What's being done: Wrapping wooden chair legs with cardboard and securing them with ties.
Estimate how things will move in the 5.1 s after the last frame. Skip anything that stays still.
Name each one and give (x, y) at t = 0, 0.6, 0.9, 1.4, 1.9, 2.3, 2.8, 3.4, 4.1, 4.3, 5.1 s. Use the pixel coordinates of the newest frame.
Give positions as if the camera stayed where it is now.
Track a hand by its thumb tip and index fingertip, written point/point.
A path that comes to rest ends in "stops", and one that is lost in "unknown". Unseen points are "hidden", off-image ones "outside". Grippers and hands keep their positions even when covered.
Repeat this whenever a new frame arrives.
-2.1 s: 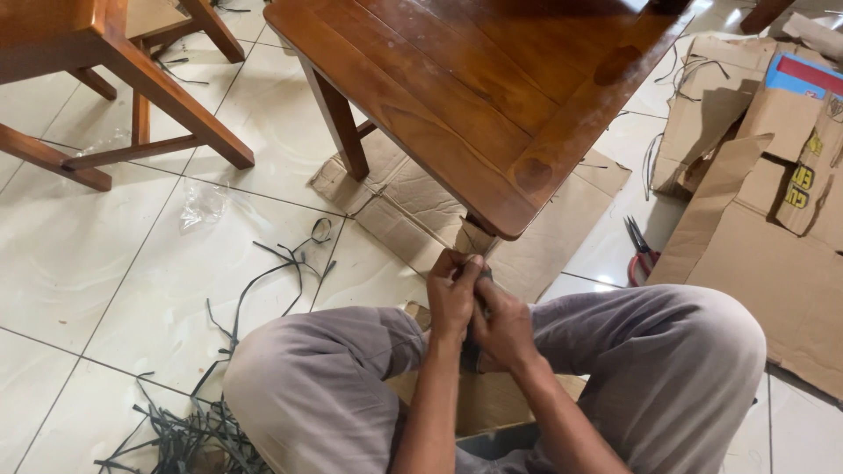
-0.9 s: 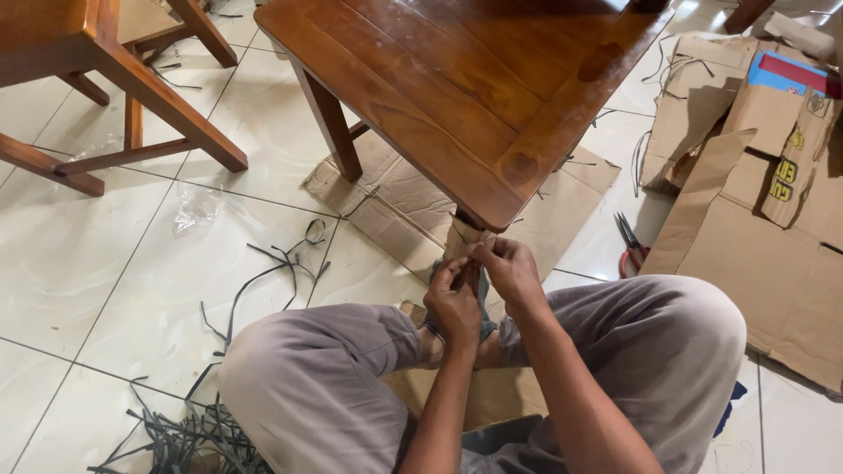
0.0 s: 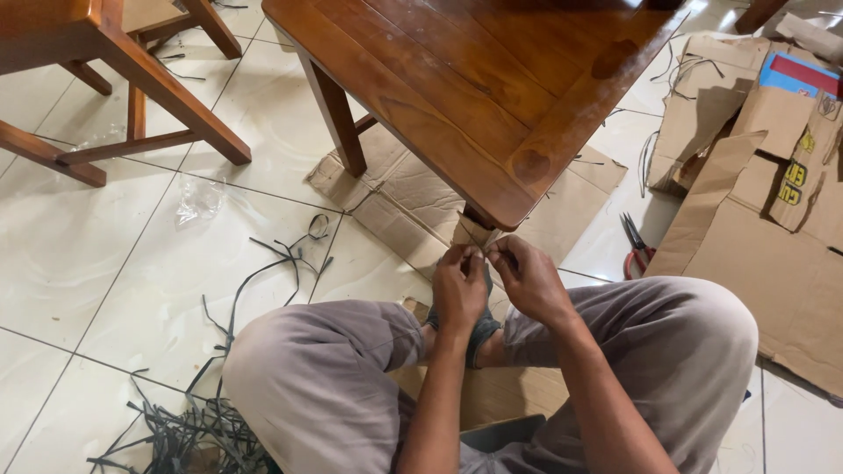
left hand: (480, 254)/(480, 255) (479, 249)/(478, 253) (465, 240)/(476, 243) (477, 243)/(478, 248) (480, 252)/(479, 246) (477, 256)/(482, 256) (462, 250)/(471, 251) (474, 243)/(486, 249) (464, 234)/(471, 238) (463, 233)/(470, 239) (469, 242)/(474, 238)
right hand: (492, 260)/(490, 253) (487, 254)/(485, 252) (487, 250)/(488, 247) (490, 244)/(488, 247) (489, 250)/(488, 248) (487, 254)/(490, 253) (503, 237)/(505, 242) (506, 231)/(512, 241) (496, 255)/(497, 260) (506, 245)/(509, 249) (504, 244)/(501, 242)

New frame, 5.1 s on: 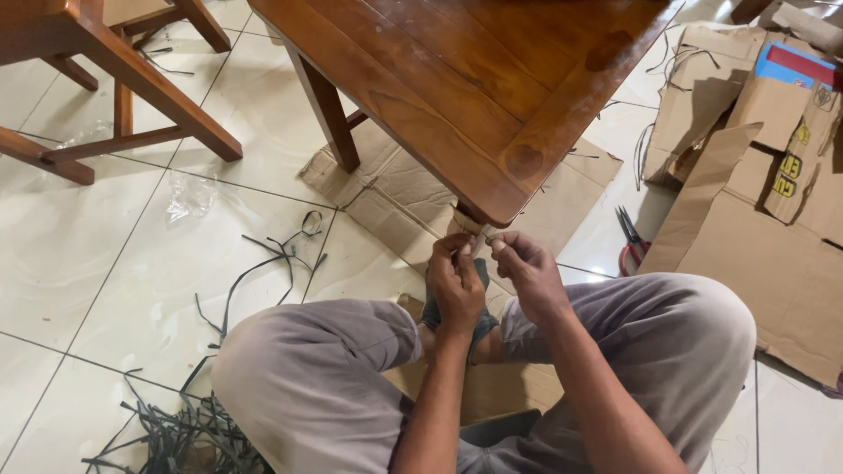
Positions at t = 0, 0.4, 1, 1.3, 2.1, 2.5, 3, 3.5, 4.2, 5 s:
left hand: (459, 243)/(465, 239) (468, 246)/(472, 240) (478, 247)/(478, 245) (475, 232)/(486, 228) (480, 237)/(479, 228) (476, 237)/(477, 228) (475, 236)/(477, 227) (469, 239)/(467, 235) (471, 237)/(471, 233) (467, 230)/(468, 230)
right hand: (496, 244)/(492, 242) (482, 242)/(479, 233) (485, 241)/(480, 240) (487, 236)/(485, 235) (480, 242)/(488, 240) (479, 239)/(482, 233) stops

